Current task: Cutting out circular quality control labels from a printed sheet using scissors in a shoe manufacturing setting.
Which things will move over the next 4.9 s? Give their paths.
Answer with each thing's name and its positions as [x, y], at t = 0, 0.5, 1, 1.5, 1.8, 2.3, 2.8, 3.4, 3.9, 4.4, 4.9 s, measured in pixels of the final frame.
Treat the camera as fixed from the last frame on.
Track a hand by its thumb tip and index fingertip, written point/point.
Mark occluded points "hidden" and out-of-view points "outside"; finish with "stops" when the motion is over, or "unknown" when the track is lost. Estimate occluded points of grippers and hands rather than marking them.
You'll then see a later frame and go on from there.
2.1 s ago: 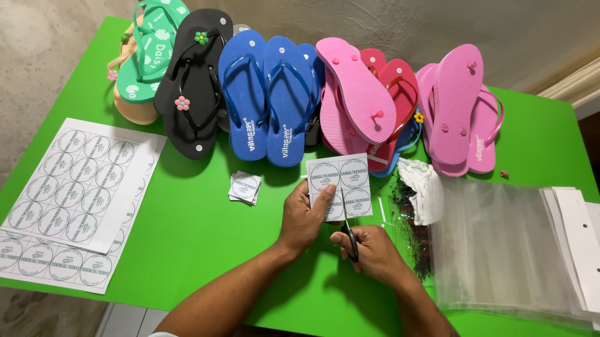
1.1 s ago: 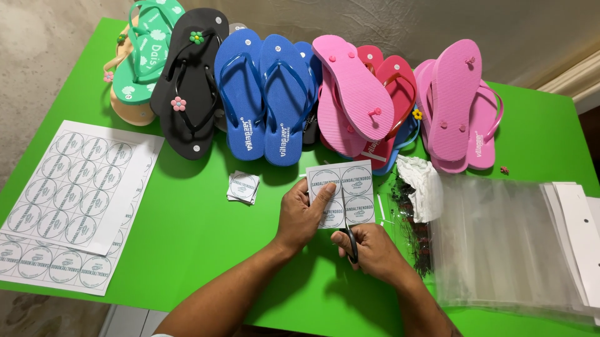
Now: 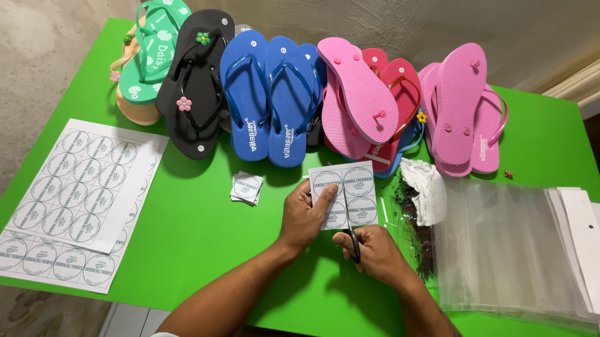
printed paper label piece: [341, 196] [340, 196] [326, 183] [340, 203] [343, 206] [344, 210] [342, 209] [342, 208] stops
left hand: [335, 188]/[336, 185] [333, 187]/[335, 185] [321, 177]/[320, 171] [341, 194]/[340, 190] [344, 196]/[342, 196] [347, 200]/[344, 200] [345, 199]/[344, 200] [344, 197]/[345, 195] [343, 196]/[344, 194] [343, 195]/[342, 195] [337, 190]/[336, 192]
right hand: [334, 236]/[348, 260] [334, 236]/[349, 260] [349, 242]/[351, 266] [350, 242]/[351, 267] [346, 237]/[341, 258] [345, 233]/[344, 254] [345, 233]/[346, 255] [342, 232]/[347, 257] [340, 231]/[348, 257] stops

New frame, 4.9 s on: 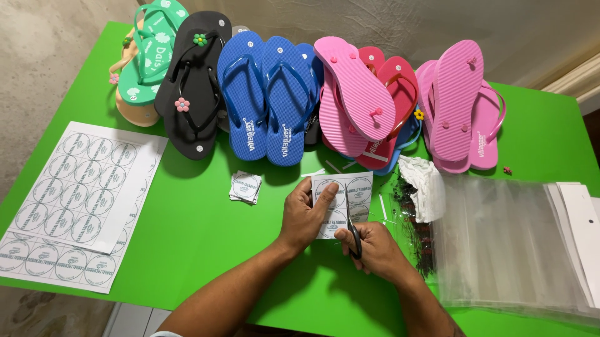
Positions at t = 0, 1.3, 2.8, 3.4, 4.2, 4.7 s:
black-handled scissors: [352, 227] [355, 227] [355, 225] [433, 202] [415, 211] [407, 213]
printed paper label piece: [335, 205] [338, 213] [333, 211] [341, 190] [325, 235] [325, 235]
paper strip with two round labels: hidden hidden [370, 212] [370, 212] [371, 211] [357, 195]
left hand: [335, 187]/[334, 189] [340, 193]/[339, 200] [335, 189]/[335, 192] [355, 224]/[343, 206] [358, 223]/[351, 219] [335, 182]/[335, 187]
right hand: [336, 230]/[349, 253] [339, 229]/[350, 253] [340, 226]/[352, 253] [426, 190]/[398, 192] [373, 203]/[398, 196] [371, 205]/[393, 199]

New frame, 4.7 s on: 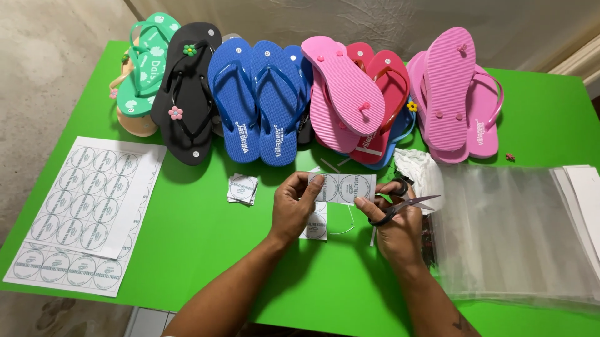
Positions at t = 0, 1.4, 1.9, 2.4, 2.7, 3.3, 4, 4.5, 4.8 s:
black-handled scissors: [399, 205] [399, 206] [391, 199] [347, 222] stops
paper strip with two round labels: [342, 188] [330, 189] [317, 187] [300, 183] [302, 185] stops
left hand: [324, 178]/[325, 183] [349, 197]/[345, 203] [338, 191]/[338, 199] [327, 187]/[334, 190] stops
right hand: [363, 199]/[386, 192] [363, 196]/[383, 192] [367, 192]/[362, 193] [340, 222]/[334, 245] [334, 227]/[334, 251] [332, 224]/[337, 253] stops

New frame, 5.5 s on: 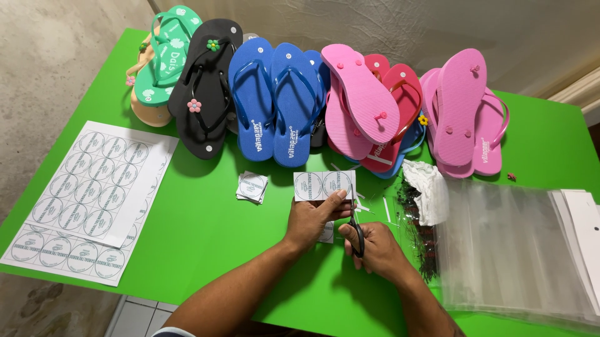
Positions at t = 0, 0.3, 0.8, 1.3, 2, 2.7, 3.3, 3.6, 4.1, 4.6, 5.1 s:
paper strip with two round labels: [324, 186] [324, 186] [323, 189] [327, 193] [326, 193] [325, 192] [329, 200] stops

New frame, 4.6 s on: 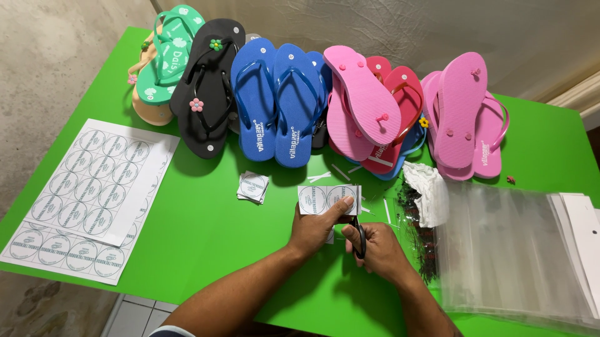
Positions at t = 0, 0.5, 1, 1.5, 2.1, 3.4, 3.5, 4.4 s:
black-handled scissors: [359, 227] [359, 227] [359, 227] [358, 226] [360, 223] [418, 209] [418, 209] [386, 209]
paper strip with two round labels: [329, 200] [329, 200] [329, 200] [328, 199] [327, 198] [359, 187] [361, 186] [335, 171]
left hand: [351, 201]/[347, 204] [350, 200]/[347, 204] [350, 200]/[347, 202] [349, 199]/[347, 200] [350, 197]/[348, 196] [318, 169]/[336, 182] [302, 165]/[333, 181] [323, 173]/[320, 175]
right hand: [344, 228]/[350, 254] [343, 227]/[350, 254] [342, 227]/[351, 253] [342, 227]/[352, 253] [345, 223]/[354, 251] [380, 202]/[401, 193] [381, 201]/[401, 192] [375, 212]/[361, 220]

